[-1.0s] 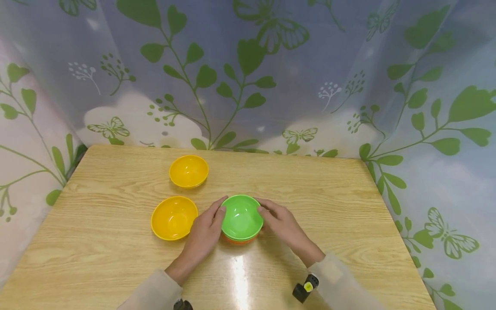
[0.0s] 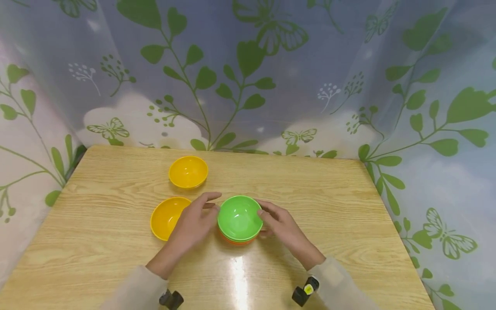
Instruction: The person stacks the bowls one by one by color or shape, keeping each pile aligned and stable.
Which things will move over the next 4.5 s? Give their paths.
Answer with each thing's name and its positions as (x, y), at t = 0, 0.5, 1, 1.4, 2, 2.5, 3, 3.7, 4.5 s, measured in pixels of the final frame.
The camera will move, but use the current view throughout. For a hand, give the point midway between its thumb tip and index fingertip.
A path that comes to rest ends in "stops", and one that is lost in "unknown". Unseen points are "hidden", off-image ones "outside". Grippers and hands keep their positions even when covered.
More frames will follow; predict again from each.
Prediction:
yellow plastic bowl: (171, 218) (171, 218) (171, 218) (171, 218) (171, 218) (172, 219) (173, 219) (177, 211) (188, 202)
left hand: (221, 197) (202, 190) (179, 188) (167, 191) (166, 199) (167, 203) (167, 203) (169, 195) (182, 184)

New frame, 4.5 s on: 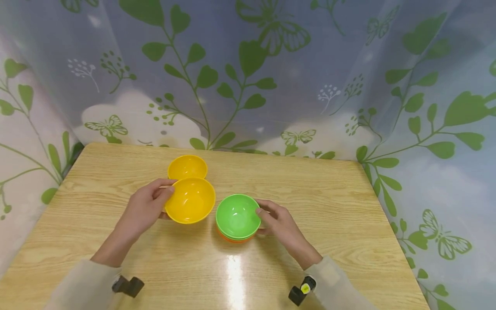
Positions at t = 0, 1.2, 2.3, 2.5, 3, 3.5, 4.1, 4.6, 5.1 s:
yellow plastic bowl: (190, 201) (219, 198) (236, 204) (236, 205) (235, 209) (237, 211) stops
left hand: (181, 183) (209, 180) (225, 185) (226, 185) (226, 186) (228, 188) (228, 189) stops

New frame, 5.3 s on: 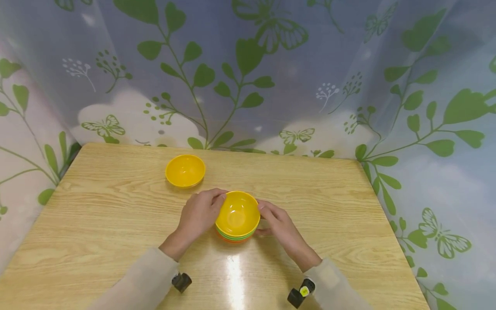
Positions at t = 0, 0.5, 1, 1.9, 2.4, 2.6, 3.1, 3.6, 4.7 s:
left hand: (228, 193) (229, 193) (228, 193) (203, 178) (190, 172) (185, 170) (173, 166) stops

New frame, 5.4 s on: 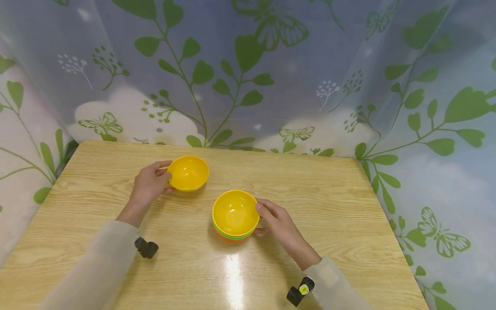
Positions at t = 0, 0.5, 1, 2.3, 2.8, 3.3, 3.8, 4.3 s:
yellow plastic bowl: (188, 174) (197, 174) (205, 174) (221, 184) (227, 194) (228, 201) (231, 205) (233, 208)
left hand: (176, 167) (185, 166) (192, 164) (208, 171) (214, 178) (216, 182) (219, 186) (222, 187)

